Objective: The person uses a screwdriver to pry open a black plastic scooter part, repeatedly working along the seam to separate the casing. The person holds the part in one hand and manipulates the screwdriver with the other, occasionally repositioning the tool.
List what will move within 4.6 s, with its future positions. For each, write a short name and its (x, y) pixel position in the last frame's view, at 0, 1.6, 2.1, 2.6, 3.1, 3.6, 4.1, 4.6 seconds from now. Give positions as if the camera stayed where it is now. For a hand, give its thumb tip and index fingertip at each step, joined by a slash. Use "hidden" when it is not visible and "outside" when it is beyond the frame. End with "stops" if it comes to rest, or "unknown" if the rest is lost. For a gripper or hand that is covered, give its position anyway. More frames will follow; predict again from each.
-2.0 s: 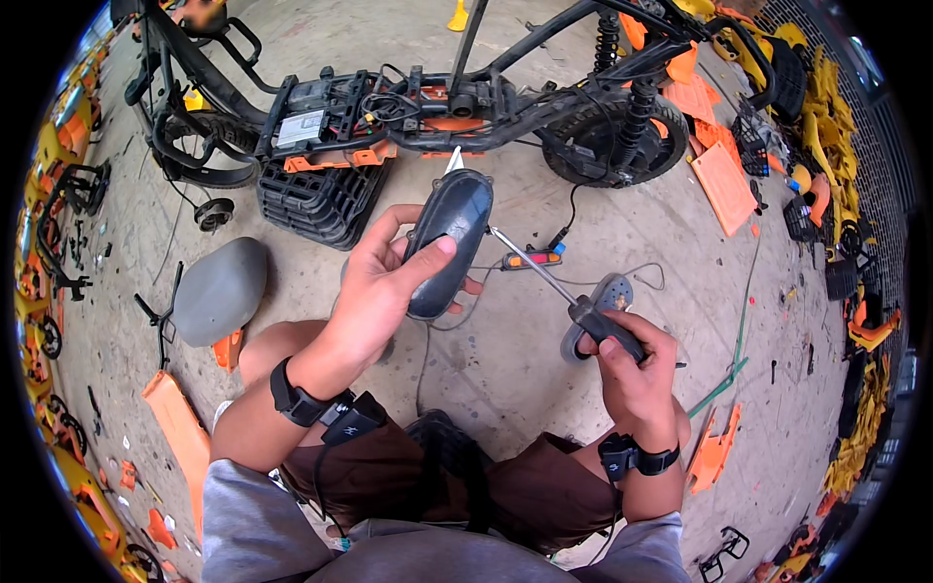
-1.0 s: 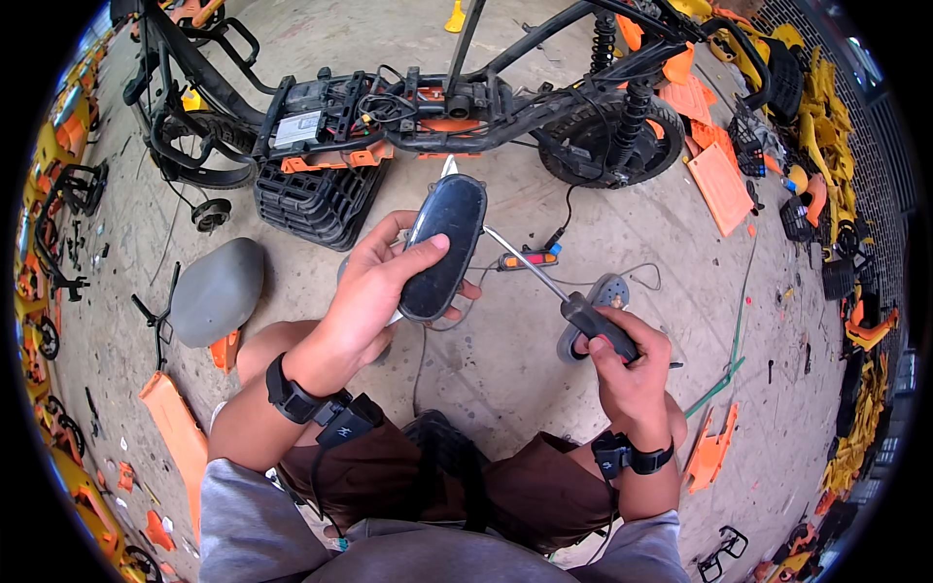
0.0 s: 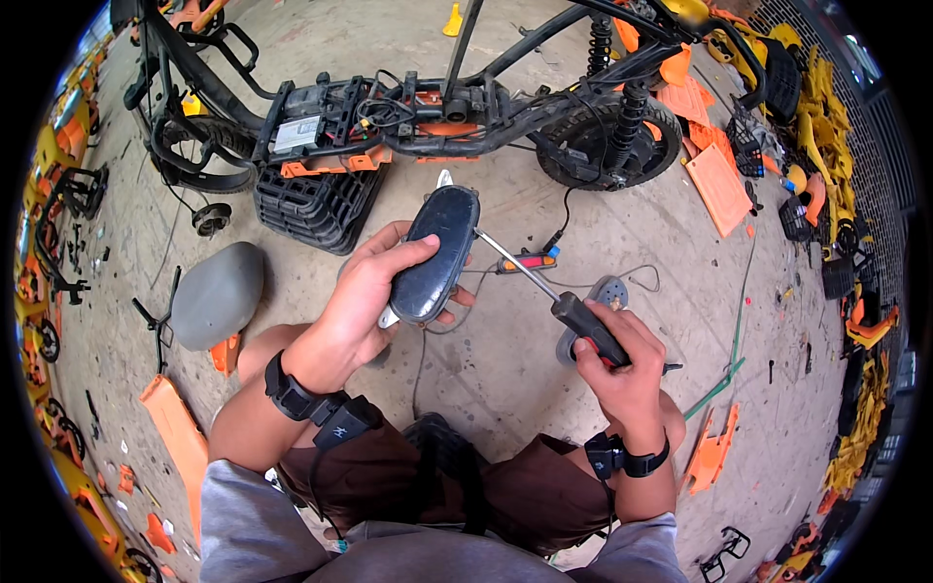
black oval plastic scooter part with white tabs: (434, 252) (465, 280) (462, 278) (463, 277) (458, 277) (455, 276) stops
left hand: (434, 236)/(444, 235) (465, 263)/(477, 265) (463, 263)/(475, 264) (465, 263)/(473, 264) (464, 264)/(470, 264) (463, 263)/(465, 261) stops

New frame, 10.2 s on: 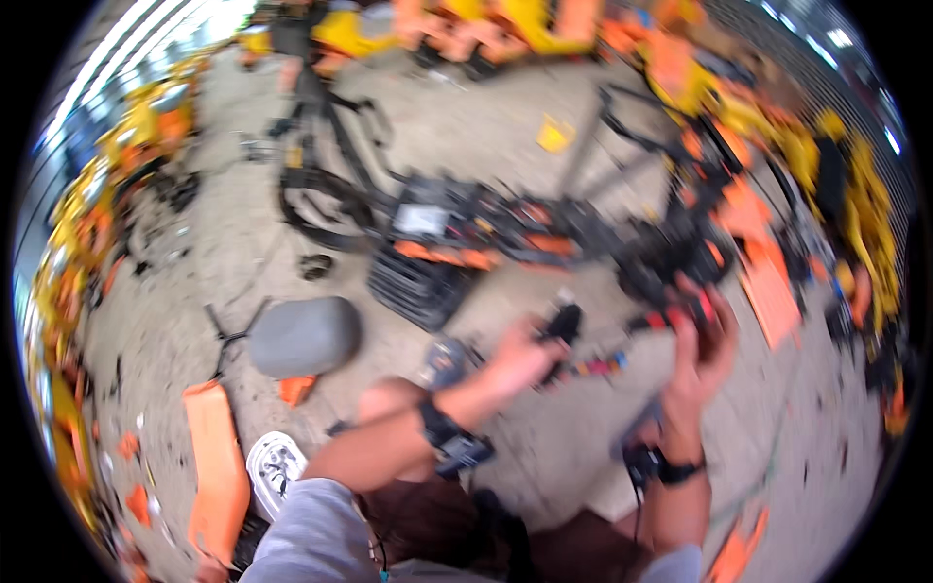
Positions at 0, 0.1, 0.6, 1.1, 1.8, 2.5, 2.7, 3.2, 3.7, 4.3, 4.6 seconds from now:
black oval plastic scooter part with white tabs: (558, 341) (560, 336) (559, 330) (558, 321) (525, 304) (545, 319) (544, 317) (508, 293) (542, 319) (541, 329) (551, 338)
screwdriver with black and red handle: (643, 321) (637, 321) (652, 325) (676, 327) (546, 388) (559, 399) (556, 388) (584, 355) (579, 405) (579, 432) (572, 450)
left hand: (563, 346)/(551, 328) (569, 343)/(558, 326) (568, 341)/(553, 324) (529, 280)/(564, 302) (548, 305)/(521, 290) (548, 313)/(547, 310) (548, 312)/(545, 308) (501, 274)/(528, 284) (544, 301)/(556, 310) (550, 314)/(557, 320) (560, 325)/(563, 332)
right hand: (683, 319)/(709, 283) (689, 319)/(713, 290) (706, 319)/(714, 311) (728, 327)/(718, 319) (542, 397)/(541, 354) (555, 385)/(563, 343) (559, 382)/(567, 344) (586, 356)/(599, 328) (576, 407)/(589, 390) (582, 436)/(597, 431) (571, 460)/(583, 467)

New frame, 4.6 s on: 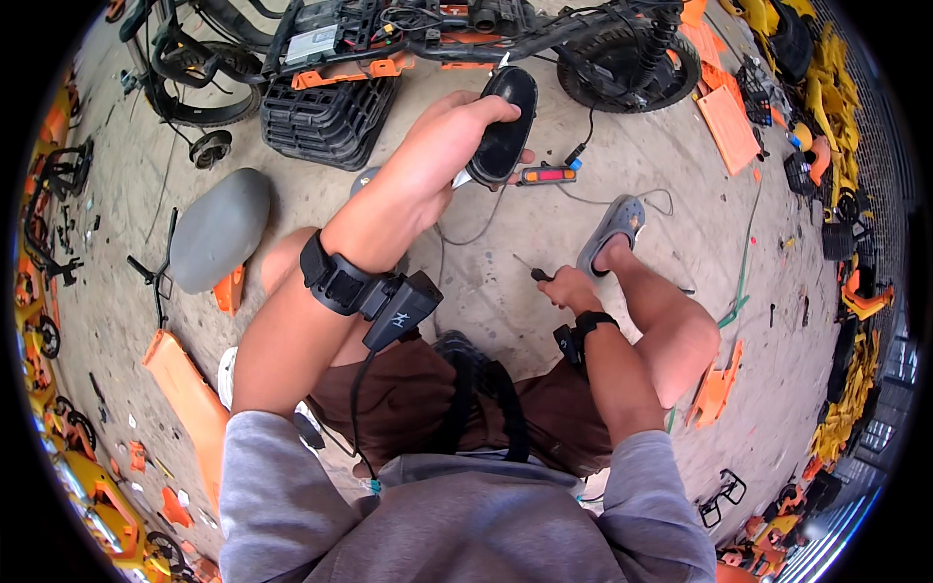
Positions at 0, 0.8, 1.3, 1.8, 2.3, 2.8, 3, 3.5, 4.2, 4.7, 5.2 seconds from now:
black oval plastic scooter part with white tabs: (501, 125) (503, 128) (504, 129) (501, 128) (468, 100) (445, 96) (472, 98) (495, 113) (506, 119) (509, 122) (519, 127)
screwdriver with black and red handle: (538, 274) (510, 290) (509, 291) (510, 289) (544, 204) (624, 170) (625, 177) (630, 168) stops
left hand: (512, 105)/(516, 119) (510, 108)/(516, 120) (513, 109)/(514, 117) (508, 106)/(514, 118) (468, 87)/(475, 90) (449, 92)/(436, 84) (468, 92)/(469, 88) (499, 98)/(495, 98) (512, 111)/(504, 102) (517, 116)/(506, 102) (523, 120)/(513, 108)
right hand: (539, 286)/(554, 293) (513, 301)/(528, 308) (511, 303)/(526, 298) (512, 301)/(526, 293) (560, 224)/(573, 220) (653, 198)/(639, 204) (660, 205)/(643, 208) (665, 202)/(648, 208) (663, 199)/(644, 199) (659, 200)/(645, 195) (652, 207)/(647, 192)

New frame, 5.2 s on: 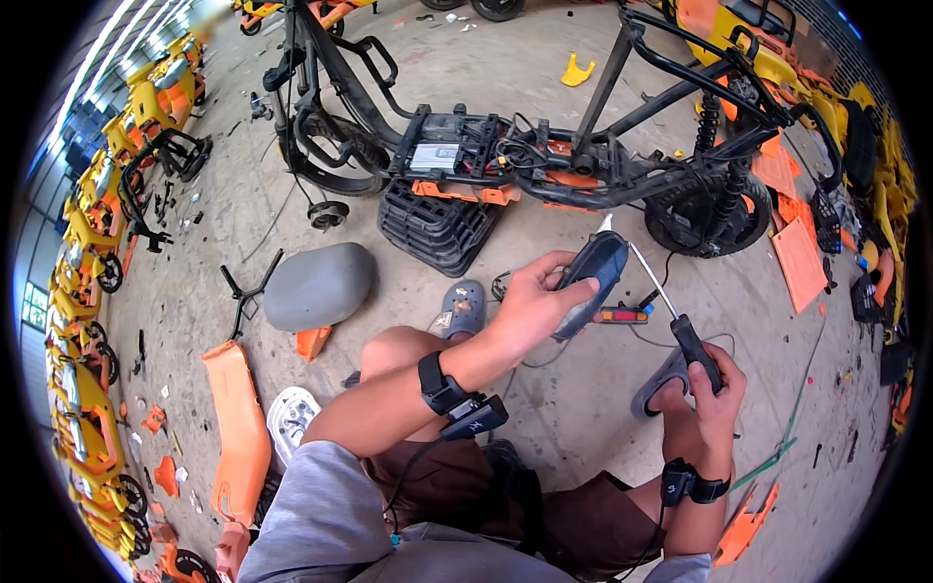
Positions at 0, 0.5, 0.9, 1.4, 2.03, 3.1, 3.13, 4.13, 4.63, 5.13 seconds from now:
black oval plastic scooter part with white tabs: (590, 286) (585, 285) (584, 284) (584, 284) (580, 282) (587, 309) stops
screwdriver with black and red handle: (681, 326) (676, 325) (674, 325) (672, 325) (665, 330) (732, 322) (733, 326) (707, 339) stops
right hand: (689, 363)/(690, 349) (684, 364)/(690, 347) (680, 367)/(689, 347) (676, 368)/(693, 340) (677, 361)/(693, 339) (754, 362)/(772, 337) (757, 368)/(773, 342) (736, 394)/(756, 352) (744, 369)/(786, 342) (744, 376)/(771, 334)

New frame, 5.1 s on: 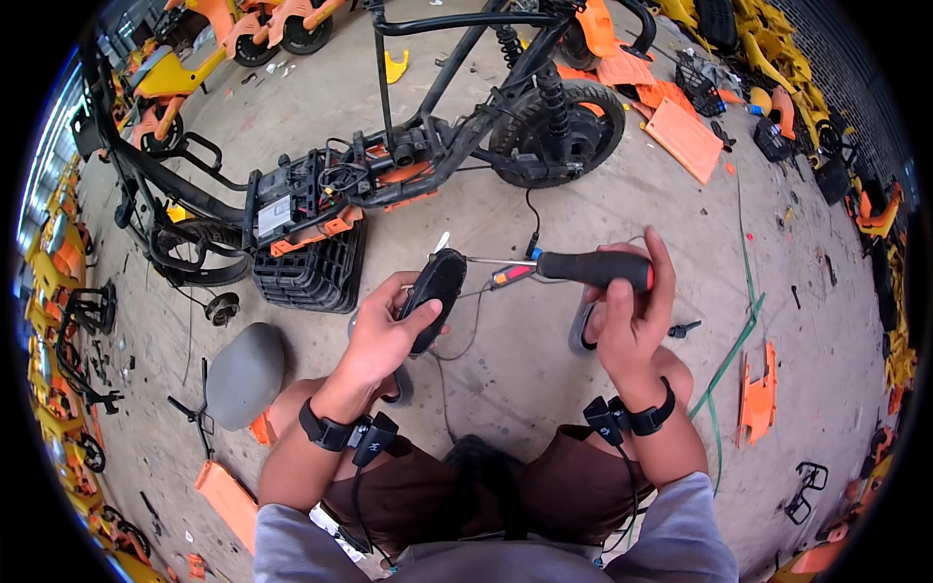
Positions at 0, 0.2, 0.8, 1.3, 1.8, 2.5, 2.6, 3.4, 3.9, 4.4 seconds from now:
black oval plastic scooter part with white tabs: (433, 299) (430, 301) (423, 300) (416, 298) (419, 296) (427, 297) (424, 295) (401, 274) stops
screwdriver with black and red handle: (551, 265) (547, 260) (543, 255) (547, 255) (551, 259) (533, 268) (532, 273) (530, 258) stops
left hand: (438, 303)/(433, 283) (436, 303)/(430, 282) (429, 302)/(424, 281) (420, 297)/(414, 279) (425, 300)/(419, 278) (435, 311)/(421, 283) (434, 312)/(419, 282) (413, 300)/(389, 273) stops
right hand: (620, 286)/(637, 226) (625, 277)/(650, 215) (609, 271)/(632, 229) (590, 274)/(603, 231) (603, 289)/(620, 236) (597, 313)/(632, 253) (593, 314)/(628, 251) (598, 270)/(601, 232) (591, 270)/(587, 240) (595, 271)/(594, 237)

